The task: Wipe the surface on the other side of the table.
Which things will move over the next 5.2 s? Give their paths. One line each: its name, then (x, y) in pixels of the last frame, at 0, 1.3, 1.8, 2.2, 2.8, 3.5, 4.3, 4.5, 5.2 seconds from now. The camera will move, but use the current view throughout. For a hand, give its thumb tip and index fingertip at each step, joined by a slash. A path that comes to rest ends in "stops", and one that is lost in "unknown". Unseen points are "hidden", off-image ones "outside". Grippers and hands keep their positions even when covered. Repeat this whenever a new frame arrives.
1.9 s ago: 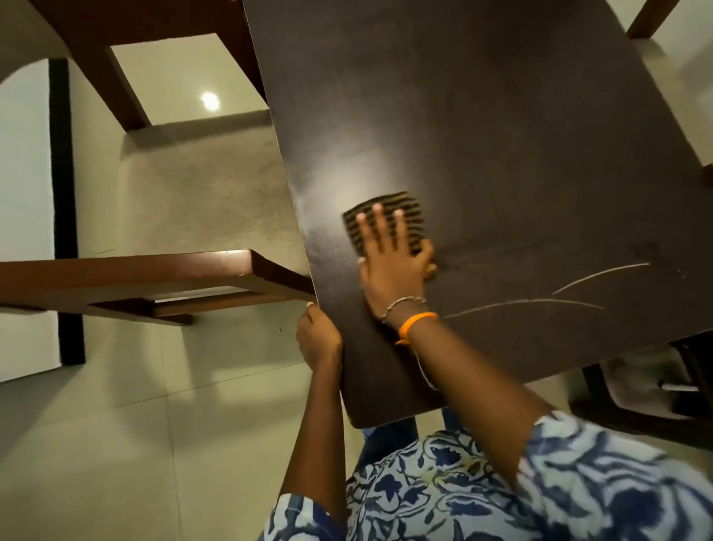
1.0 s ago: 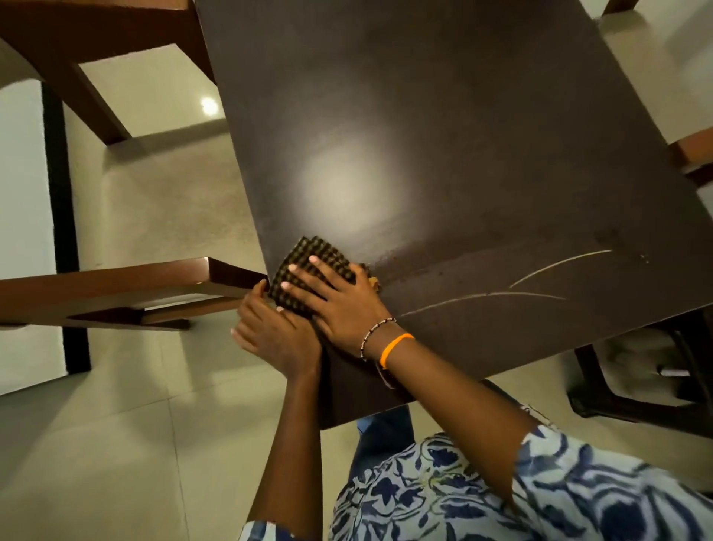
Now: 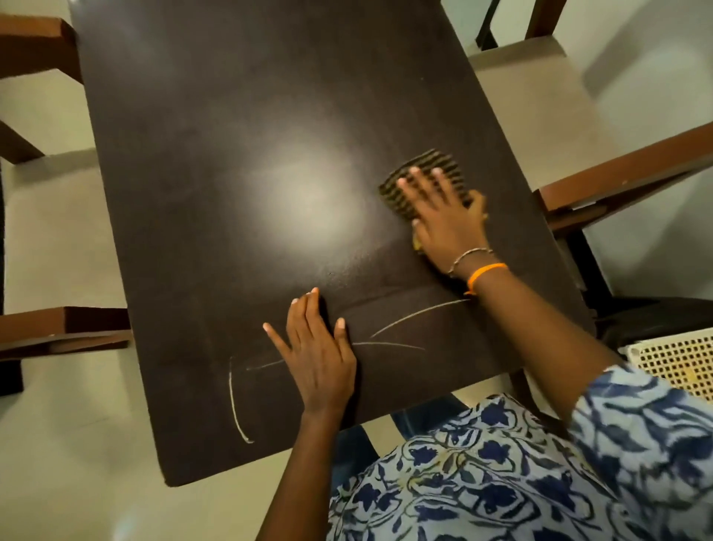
brown checkered folded cloth: (424, 190) (305, 230) (415, 203) (504, 239) (438, 297) (398, 355) (410, 358) (523, 315) (307, 338)
left hand: (337, 317)/(312, 290) (336, 317)/(320, 299) (337, 316)/(316, 285) (348, 353)/(322, 317) (342, 354)/(326, 318) (338, 368)/(321, 328) (351, 380)/(338, 336) (349, 375)/(336, 335) (155, 406)/(121, 386)
right hand: (419, 223)/(404, 181) (313, 266)/(277, 236) (391, 238)/(394, 189) (486, 274)/(480, 228) (433, 337)/(416, 292) (398, 403)/(376, 357) (404, 406)/(390, 356) (502, 346)/(508, 297) (316, 379)/(289, 338)

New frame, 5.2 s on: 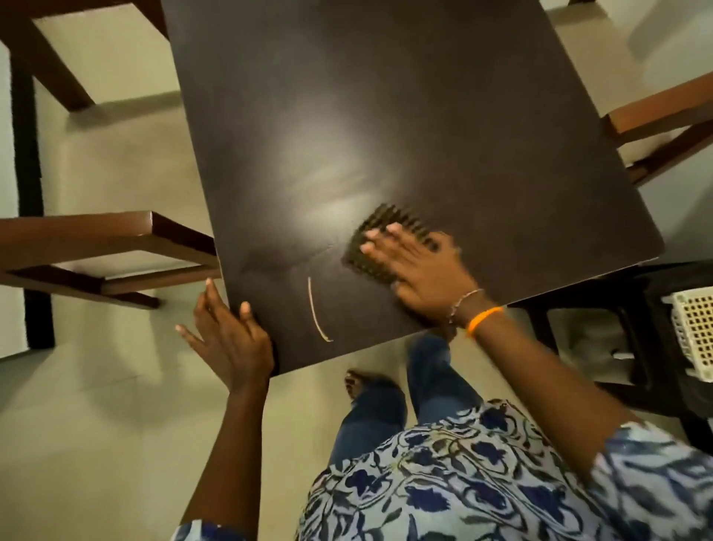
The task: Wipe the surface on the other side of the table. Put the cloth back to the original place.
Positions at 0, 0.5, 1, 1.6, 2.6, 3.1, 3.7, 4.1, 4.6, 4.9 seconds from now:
brown checkered folded cloth: (389, 244) (357, 226) (473, 194) (297, 198) (200, 126) (251, 321) (382, 281) (353, 308) (308, 330) (353, 324)
left hand: (240, 304)/(209, 283) (230, 306)/(207, 292) (233, 307)/(214, 295) (226, 311)/(226, 295) (227, 318)/(236, 306) (219, 370)/(231, 354) (241, 373)/(253, 365) (243, 371)/(256, 362) (245, 368)/(258, 359) (245, 367)/(254, 348)
right hand: (397, 284)/(369, 246) (332, 259)/(339, 209) (450, 223)/(455, 179) (308, 233)/(282, 197) (196, 159)/(178, 125) (254, 368)/(229, 328) (358, 311)/(362, 260) (349, 348)/(335, 301) (291, 368)/(287, 317) (353, 366)/(334, 317)

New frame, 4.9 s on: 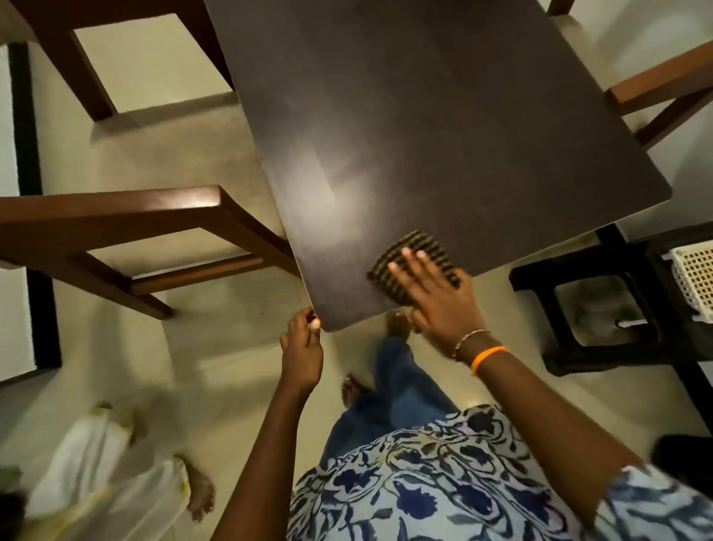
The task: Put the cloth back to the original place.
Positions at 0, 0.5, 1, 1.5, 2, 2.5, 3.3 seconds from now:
brown checkered folded cloth: (412, 269) (441, 262) (484, 233) (650, 168) outside outside outside
left hand: (312, 319)/(314, 305) (330, 334)/(312, 290) (413, 302)/(405, 257) (593, 241)/(605, 203) outside outside outside
right hand: (414, 309)/(394, 264) (406, 286)/(418, 241) (480, 264)/(460, 234) (635, 192)/(625, 158) (712, 188)/(712, 168) outside outside

